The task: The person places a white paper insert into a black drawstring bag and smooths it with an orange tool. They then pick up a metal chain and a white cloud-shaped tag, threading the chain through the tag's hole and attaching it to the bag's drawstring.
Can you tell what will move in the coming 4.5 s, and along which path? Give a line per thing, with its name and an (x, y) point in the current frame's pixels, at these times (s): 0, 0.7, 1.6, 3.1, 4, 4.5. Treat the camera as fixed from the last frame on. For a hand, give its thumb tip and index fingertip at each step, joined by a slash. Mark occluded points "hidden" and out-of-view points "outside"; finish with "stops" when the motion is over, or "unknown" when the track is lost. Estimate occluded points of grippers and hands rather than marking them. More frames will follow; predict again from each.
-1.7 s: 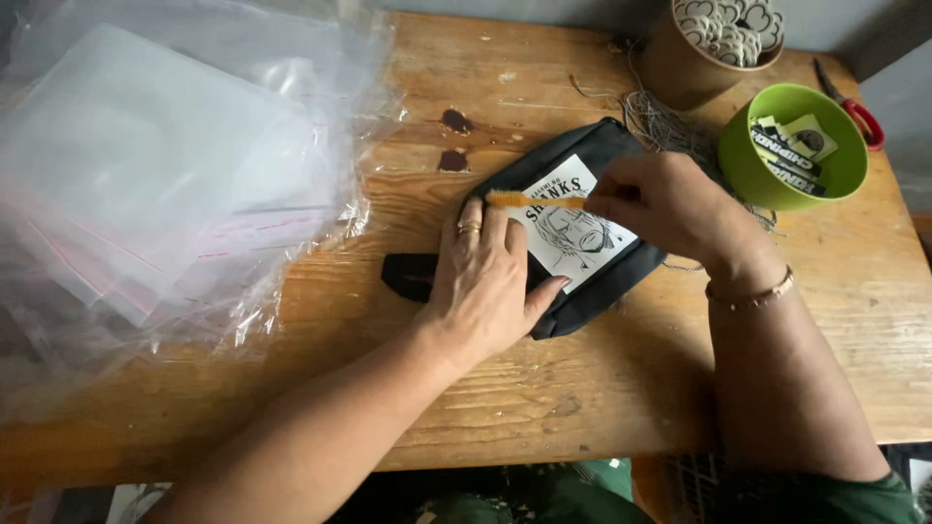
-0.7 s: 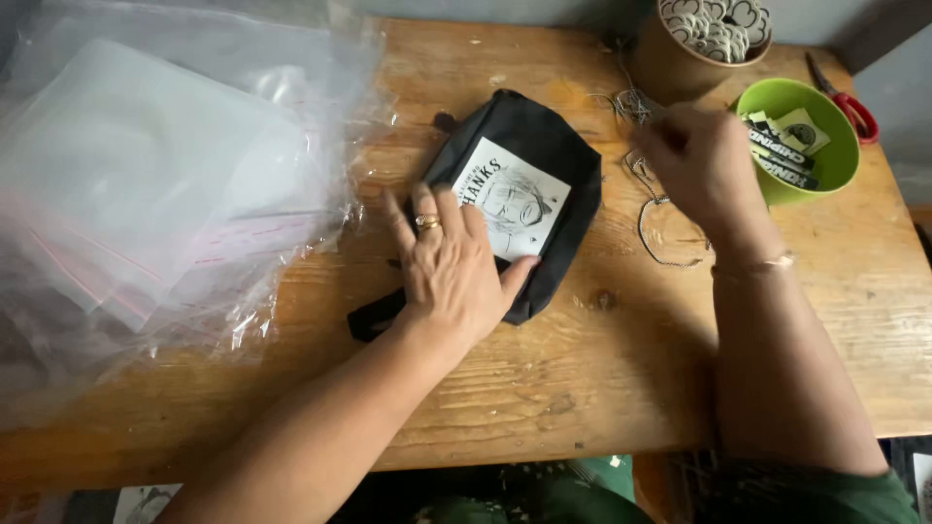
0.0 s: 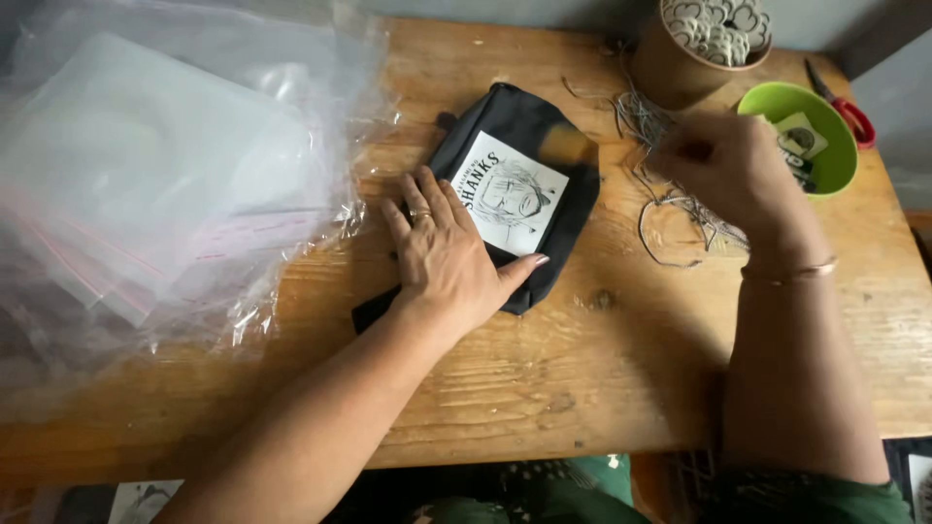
orange toothbrush: (619, 151) (607, 202) (607, 99) hidden (593, 126) (566, 139)
left hand: (544, 257)/(435, 176) (547, 261)/(431, 179) (544, 259)/(440, 178) (505, 215)/(483, 176) (479, 212)/(460, 193) (470, 182)/(433, 136)
right hand: (659, 162)/(659, 160) (641, 200)/(641, 203) (645, 129)/(636, 132) (620, 153)/(606, 143) (619, 147)/(611, 134) (569, 189)/(586, 161)

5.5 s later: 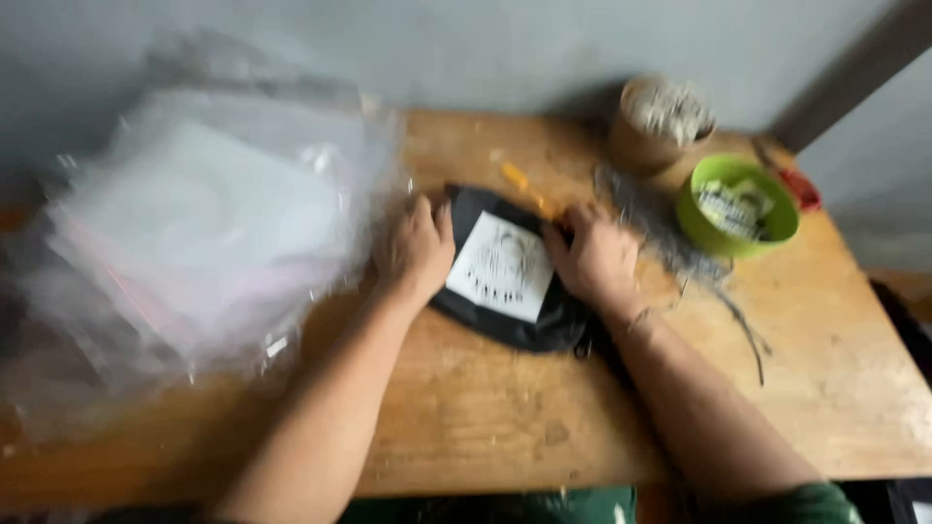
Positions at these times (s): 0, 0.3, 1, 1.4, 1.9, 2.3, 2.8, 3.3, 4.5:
black pouch with white Shanks print: (504, 269) (500, 274) (501, 271) (509, 269) (506, 263) (505, 260) (493, 250) (494, 248) (518, 264)
left hand: (447, 207)/(430, 222) (458, 206)/(434, 225) (473, 196)/(451, 188) (469, 198)/(443, 195) (485, 207)/(471, 199) (499, 232)/(467, 209) (529, 251)/(498, 226) (534, 256)/(491, 229) (517, 248)/(479, 224)
right hand: (546, 232)/(567, 231) (542, 229)/(561, 227) (539, 227)/(559, 221) (550, 226)/(566, 217) (546, 224)/(532, 216) (619, 210)/(607, 199) (579, 224)/(566, 212) (569, 211)/(557, 208) (554, 224)/(545, 215)

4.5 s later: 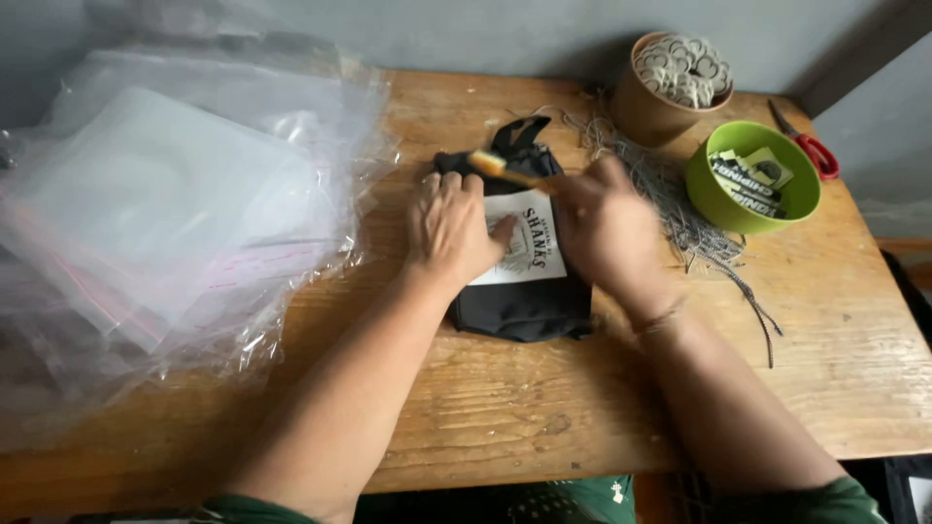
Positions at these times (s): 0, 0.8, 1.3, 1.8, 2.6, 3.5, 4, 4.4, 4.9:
black pouch with white Shanks print: (514, 243) (514, 239) (511, 232) (511, 230) (495, 225) (510, 231) (508, 243) (491, 250) (492, 252)
orange toothbrush: (527, 180) (588, 170) (572, 159) (541, 171) (516, 210) (530, 176) (553, 194) (575, 262) (598, 186)
left hand: (513, 225)/(472, 199) (509, 224)/(465, 189) (514, 228)/(455, 182) (513, 227)/(466, 177) (524, 231)/(433, 186) (528, 235)/(441, 162) (522, 256)/(471, 162) (512, 266)/(479, 160) (510, 267)/(480, 158)
right hand: (554, 199)/(544, 189) (608, 182)/(606, 172) (600, 186)/(590, 175) (564, 184)/(552, 182) (547, 223)/(534, 212) (558, 180)/(552, 174) (587, 197)/(579, 182) (608, 252)/(604, 252) (637, 194)/(628, 192)

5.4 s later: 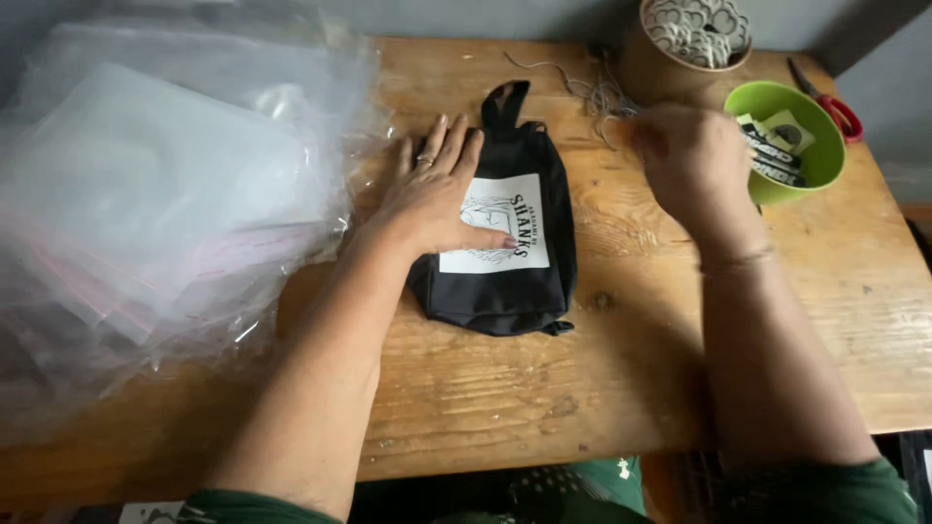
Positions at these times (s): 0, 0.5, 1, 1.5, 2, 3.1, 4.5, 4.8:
black pouch with white Shanks print: (494, 229) (505, 216) (507, 225) (515, 230) (559, 84) (517, 121) (516, 189) (519, 207)
orange toothbrush: (619, 131) (623, 103) (539, 162) (599, 154) (757, 69) (633, 117) (510, 174) (597, 147)
left hand: (514, 245)/(478, 130) (531, 218)/(454, 126) (537, 200)/(460, 113) (478, 185)/(461, 148) (452, 101)/(461, 126) (463, 146)/(454, 148) (510, 272)/(438, 151) (494, 284)/(446, 154)
right hand: (641, 135)/(635, 125) (656, 130)/(646, 123) (578, 180)/(548, 165) (601, 197)/(623, 150) (648, 98)/(687, 85) (655, 130)/(666, 137) (544, 185)/(541, 182) (611, 152)/(611, 147)

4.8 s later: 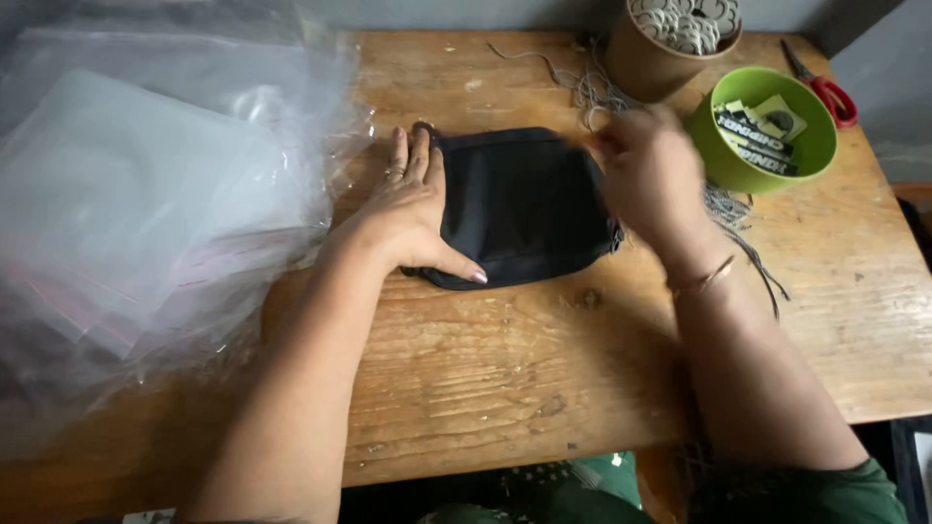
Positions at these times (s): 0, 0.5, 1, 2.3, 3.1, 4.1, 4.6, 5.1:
black pouch with white Shanks print: (507, 205) (505, 207) (502, 214) (489, 188) (486, 191) (509, 230) (486, 198) (475, 194)
orange toothbrush: (585, 141) (528, 178) (577, 123) (521, 172) (499, 172) (571, 131) (545, 142) (473, 151)
left hand: (483, 285)/(431, 153) (481, 287)/(433, 155) (436, 173)/(403, 139) (480, 258)/(414, 133) (479, 266)/(414, 139) (433, 174)/(434, 142) (413, 121)/(403, 107) (502, 194)/(429, 147)
right hand: (600, 146)/(600, 141) (567, 185)/(559, 179) (569, 172)/(596, 173) (548, 179)/(538, 169) (543, 181)/(530, 178) (560, 178)/(587, 128) (550, 181)/(590, 191) (514, 169)/(499, 159)

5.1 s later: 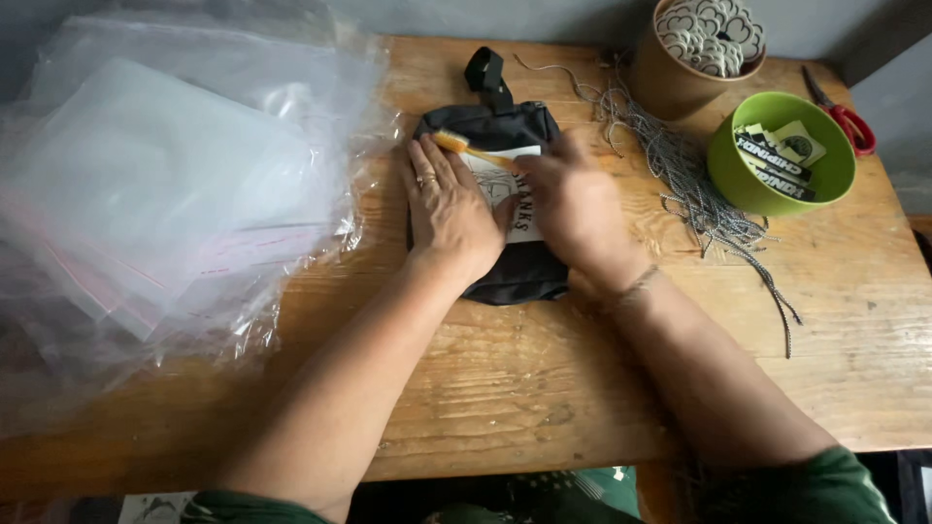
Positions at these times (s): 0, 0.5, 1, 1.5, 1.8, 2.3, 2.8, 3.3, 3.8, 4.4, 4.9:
orange toothbrush: (492, 159) (503, 145) (515, 134) (505, 134) (579, 155) (591, 157) (618, 140) (546, 207) (631, 160) (619, 213) (614, 178)
left hand: (518, 202)/(449, 152) (512, 206)/(448, 153) (516, 204)/(454, 153) (516, 209)/(456, 154) (519, 213)/(454, 155) (521, 215)/(455, 160) (517, 215)/(448, 161) (511, 211)/(446, 152) (485, 199)/(421, 159) (465, 192)/(421, 176) (488, 189)/(470, 143)
right hand: (531, 178)/(517, 167) (556, 180)/(533, 165) (568, 166)/(555, 164) (555, 155)/(519, 149) (618, 168)/(608, 166) (629, 173)/(617, 164) (656, 167)/(642, 157) (595, 215)/(574, 203) (670, 178)/(653, 170) (637, 210)/(608, 215) (678, 193)/(649, 180)

